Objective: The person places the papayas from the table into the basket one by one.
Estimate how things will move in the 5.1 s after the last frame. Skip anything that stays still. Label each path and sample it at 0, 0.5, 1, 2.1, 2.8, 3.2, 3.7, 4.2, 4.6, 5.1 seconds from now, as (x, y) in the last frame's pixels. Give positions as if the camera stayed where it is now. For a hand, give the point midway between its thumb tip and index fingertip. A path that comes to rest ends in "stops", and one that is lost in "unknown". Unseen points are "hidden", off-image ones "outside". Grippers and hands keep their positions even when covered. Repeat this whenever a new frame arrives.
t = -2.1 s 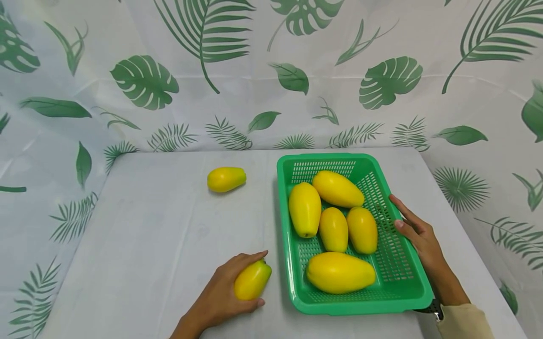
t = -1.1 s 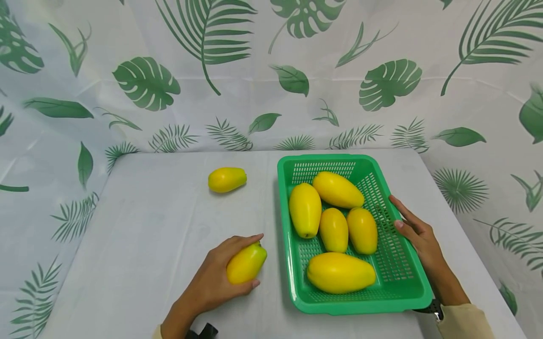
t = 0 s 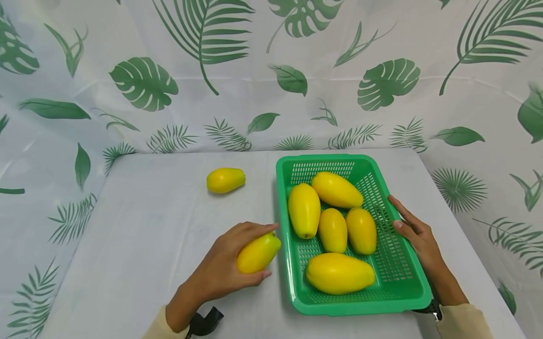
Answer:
small yellow papaya with green tip: (258, 253) (262, 254) (266, 252) (297, 251) (309, 250) (316, 251) (322, 252) (323, 253) (316, 246) (314, 244)
left hand: (283, 247) (288, 248) (291, 247) (323, 250) (336, 247) (343, 248) (346, 251) (348, 253) (348, 249) (326, 234)

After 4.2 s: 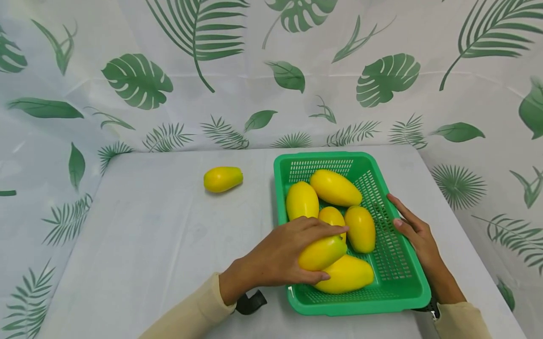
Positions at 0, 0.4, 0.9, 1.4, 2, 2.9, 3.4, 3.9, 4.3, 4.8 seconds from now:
small yellow papaya with green tip: (322, 252) (314, 245) stops
left hand: (347, 253) (346, 249) (324, 235) (307, 221) (289, 209) (270, 195) (266, 192) (261, 189) (258, 188) (253, 185)

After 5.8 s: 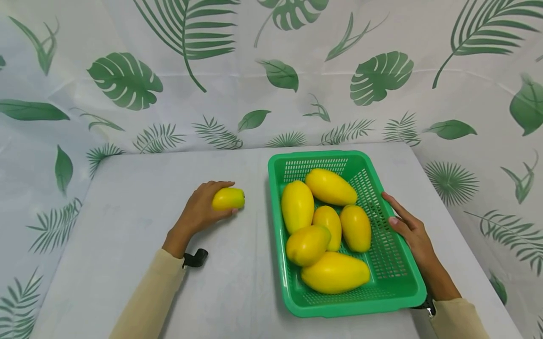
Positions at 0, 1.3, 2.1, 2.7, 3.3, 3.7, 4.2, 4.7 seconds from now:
small yellow papaya with green tip: (227, 199) (232, 199) (235, 196) (256, 196) (276, 196) (287, 196) (296, 196) (312, 208)
left hand: (244, 197) (250, 198) (253, 196) (274, 195) (296, 197) (307, 198) (315, 199) (326, 195)

